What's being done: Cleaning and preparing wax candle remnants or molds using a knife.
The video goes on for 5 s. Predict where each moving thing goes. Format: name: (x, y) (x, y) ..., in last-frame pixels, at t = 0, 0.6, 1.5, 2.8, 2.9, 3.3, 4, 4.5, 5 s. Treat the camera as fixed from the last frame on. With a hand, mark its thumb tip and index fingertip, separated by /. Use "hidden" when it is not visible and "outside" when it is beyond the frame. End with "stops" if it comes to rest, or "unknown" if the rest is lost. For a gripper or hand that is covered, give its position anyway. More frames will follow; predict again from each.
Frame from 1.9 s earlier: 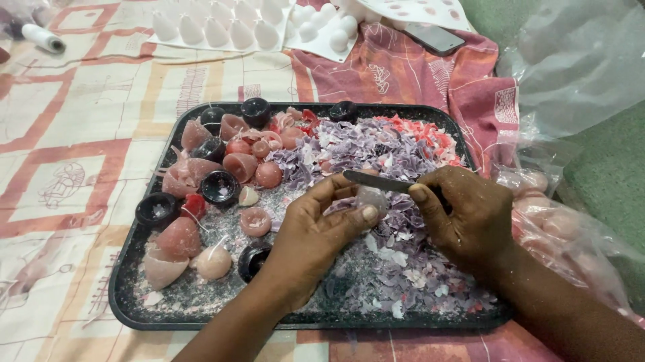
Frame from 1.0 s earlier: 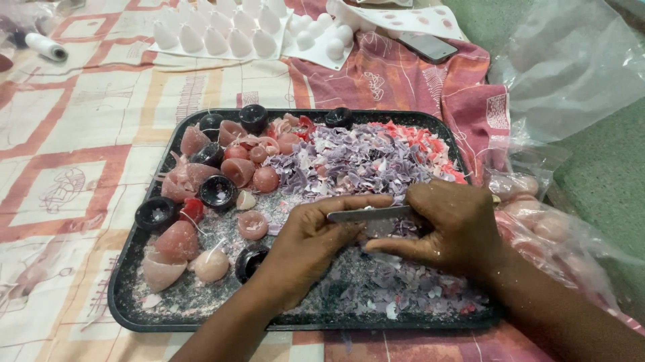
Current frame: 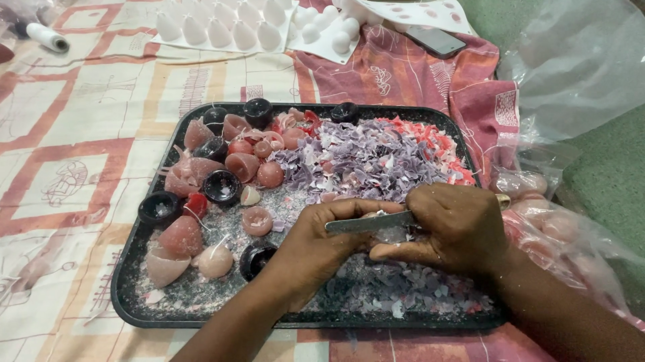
knife with cream handle: (401, 218) (395, 234) (400, 211) (393, 228) (395, 227) (418, 186) (392, 197) (394, 178) (374, 205)
small grey-purple wax piece: (389, 231) (385, 222) (392, 230) (384, 217) (385, 216) (376, 210) (368, 204) (376, 204) (388, 225)
left hand: (378, 237)/(394, 214) (374, 215)/(392, 210) (378, 236)/(389, 223) (380, 233)/(391, 202) (381, 236)/(391, 203) (378, 227)/(377, 196) (375, 221)/(369, 188) (374, 218)/(378, 188) (382, 233)/(389, 216)
right hand: (377, 258)/(419, 218) (375, 256)/(412, 222) (377, 252)/(432, 221) (374, 247)/(415, 223) (377, 246)/(413, 220) (429, 191)/(430, 196) (407, 204)/(405, 188) (432, 201)/(408, 170) (386, 246)/(387, 191)

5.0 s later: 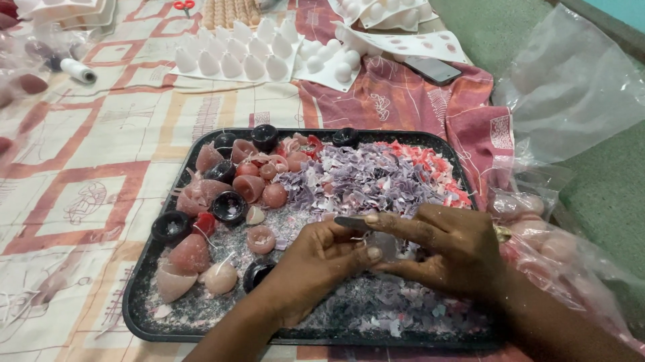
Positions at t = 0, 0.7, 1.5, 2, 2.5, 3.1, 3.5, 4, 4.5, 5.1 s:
knife with cream handle: (365, 224) (356, 235) (368, 218) (367, 216) (374, 211) (365, 221) (357, 224) (363, 222) (386, 198) (405, 187)
small grey-purple wax piece: (380, 243) (383, 255) (379, 244) (380, 240) (370, 232) (379, 244) (377, 248) (379, 242) (363, 219) (345, 186)
left hand: (374, 251)/(381, 235) (372, 255)/(383, 245) (370, 247)/(378, 230) (370, 251)/(374, 229) (366, 245)/(366, 217) (370, 244)/(381, 236) (369, 244)/(382, 241) (370, 243)/(382, 236) (359, 220)/(369, 200) (341, 191)/(352, 159)
right hand: (379, 264)/(376, 210) (376, 274)/(367, 222) (375, 272)/(378, 209) (379, 263)/(377, 207) (380, 253)/(383, 197) (373, 266)/(373, 208) (375, 270)/(366, 212) (378, 275)/(370, 214) (399, 211)/(393, 186) (384, 196)/(422, 202)

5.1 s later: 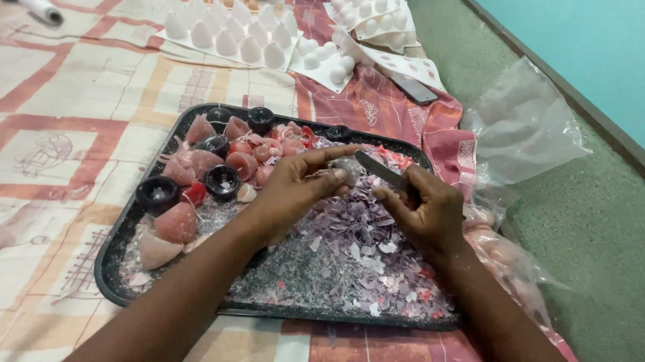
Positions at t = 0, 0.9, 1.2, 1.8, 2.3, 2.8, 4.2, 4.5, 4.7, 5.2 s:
knife with cream handle: (397, 180) (387, 186) (381, 190) (380, 187) (380, 189) (385, 184) (380, 195) (376, 204) (383, 185) (379, 195)
small grey-purple wax piece: (346, 171) (355, 191) (356, 195) (355, 192) (358, 194) (362, 192) (353, 198) (358, 191) (360, 195) (353, 189)
left hand: (344, 174)/(354, 148) (355, 199)/(363, 192) (354, 199)/(368, 183) (353, 197)/(365, 179) (352, 199)/(361, 189) (354, 193)/(356, 194) (351, 196)/(367, 180) (352, 186)/(364, 179) (352, 190)/(359, 183) (354, 190)/(366, 180)
right hand: (378, 186)/(408, 196) (347, 215)/(394, 194) (350, 214)/(389, 199) (345, 210)/(388, 197) (345, 207)/(388, 198) (348, 210)/(392, 194) (346, 217)/(389, 202) (347, 212)/(386, 203) (345, 211)/(397, 196) (348, 208)/(388, 199)

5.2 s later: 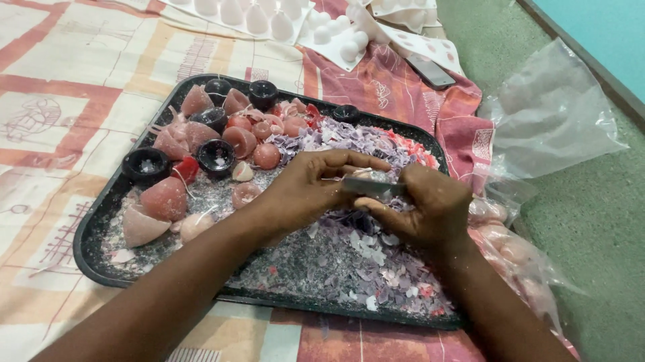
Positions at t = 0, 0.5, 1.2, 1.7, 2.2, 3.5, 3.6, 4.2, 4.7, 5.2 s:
knife with cream handle: (397, 190) (395, 200) (387, 174) (352, 168) (306, 164) (174, 246) (144, 247) (96, 239) (129, 245) (19, 232)
small grey-purple wax piece: (369, 181) (376, 183) (353, 172) (334, 159) (295, 133) hidden hidden hidden hidden hidden
pile of purple wax shavings: (363, 221) (363, 221) (363, 221) (363, 221) (363, 221) (341, 197) (340, 198) (332, 218) (356, 243) (361, 237)
pink dome candle: (266, 156) (266, 156) (266, 156) (266, 156) (266, 156) (266, 156) (266, 156) (266, 156) (266, 156) (292, 170)
left hand: (369, 183)/(383, 172) (368, 182)/(385, 172) (363, 178)/(371, 154) (357, 166)/(358, 152) (287, 107)/(294, 110) (242, 96)/(263, 101) (240, 86)/(262, 98) (216, 85)/(225, 105) (218, 84)/(216, 108) (160, 54)/(193, 91)
right hand: (361, 202)/(407, 195) (360, 204)/(404, 202) (381, 180)/(393, 174) (382, 181)/(383, 160) (398, 325)/(397, 319) (341, 281)/(353, 173) (363, 254)/(371, 184) (288, 211)/(289, 185) (274, 199)/(257, 165) (265, 198)/(248, 164)

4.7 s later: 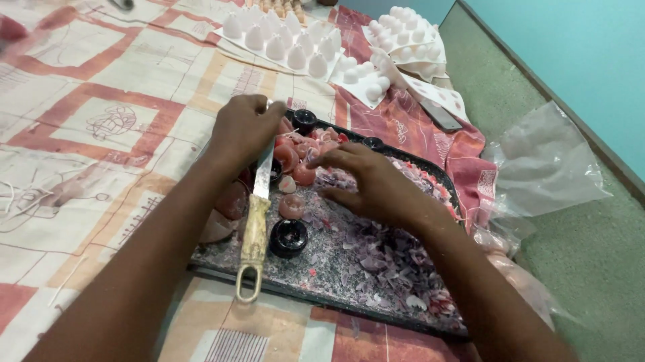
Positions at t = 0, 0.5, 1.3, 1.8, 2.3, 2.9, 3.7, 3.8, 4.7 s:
knife with cream handle: (260, 200) (207, 180) (186, 264) stops
pile of purple wax shavings: (388, 236) (389, 235) (373, 232) (384, 233) (389, 238) (393, 235) (377, 235) stops
coral red round candle: (281, 142) (281, 142) (281, 142) (281, 142) (281, 142) (281, 142) (319, 198) stops
pink dome candle: (303, 175) (320, 183) hidden hidden hidden hidden hidden hidden hidden
pale pink round candle: (330, 150) (330, 150) (330, 150) (330, 150) (330, 150) (330, 150) (356, 191) (361, 187) (348, 189)
hollow pink wax cup: (285, 158) (285, 158) (285, 158) hidden hidden hidden (277, 129) (276, 128) (273, 121)
left hand: (280, 105)/(272, 124) (241, 78)/(260, 109) (290, 142)/(280, 132) (279, 213)/(285, 179) (291, 170)/(292, 146) (278, 168)/(281, 135) (278, 139)/(276, 121) (277, 132)/(277, 112) (279, 142)/(274, 119)
right hand: (321, 197)/(311, 169) (309, 199)/(298, 169) (306, 173)/(304, 166) (302, 219)/(295, 202) (327, 191)/(321, 176) (341, 185)/(337, 176) (348, 206)/(341, 196) (349, 198)/(344, 192) (289, 148)/(283, 134)

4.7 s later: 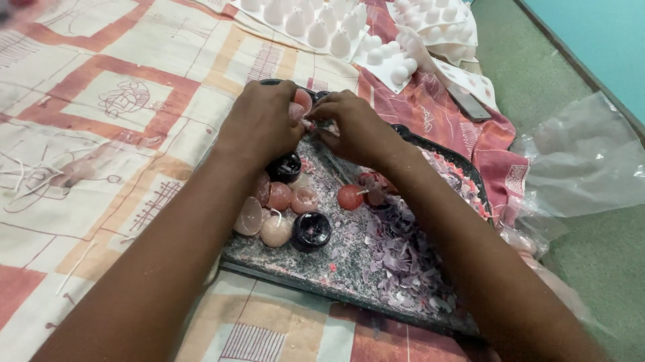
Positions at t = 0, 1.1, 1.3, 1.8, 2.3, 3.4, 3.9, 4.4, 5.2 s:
black wax cup: (322, 104) (371, 153) (371, 157) (371, 168) (371, 168) (371, 168) (371, 168) (380, 168) (306, 115)
hollow pink wax cup: (299, 105) (306, 130) (306, 130) (305, 124) (316, 142) (302, 101) (298, 97) (308, 133) (315, 150)
left hand: (304, 128)/(299, 103) (301, 128)/(296, 103) (308, 128)/(296, 104) (320, 126)/(310, 115) (341, 163)/(330, 135) (310, 104)/(307, 87) (309, 99)/(307, 83) (308, 144)/(327, 127) (316, 124)/(318, 102)
right hand: (314, 135)/(308, 119) (359, 175)/(354, 169) (317, 172)/(301, 156) (362, 131)/(354, 126) (369, 148)/(374, 145) (360, 157)/(355, 154) (315, 140)/(308, 128) (378, 184)/(366, 158) (328, 119)/(330, 116)

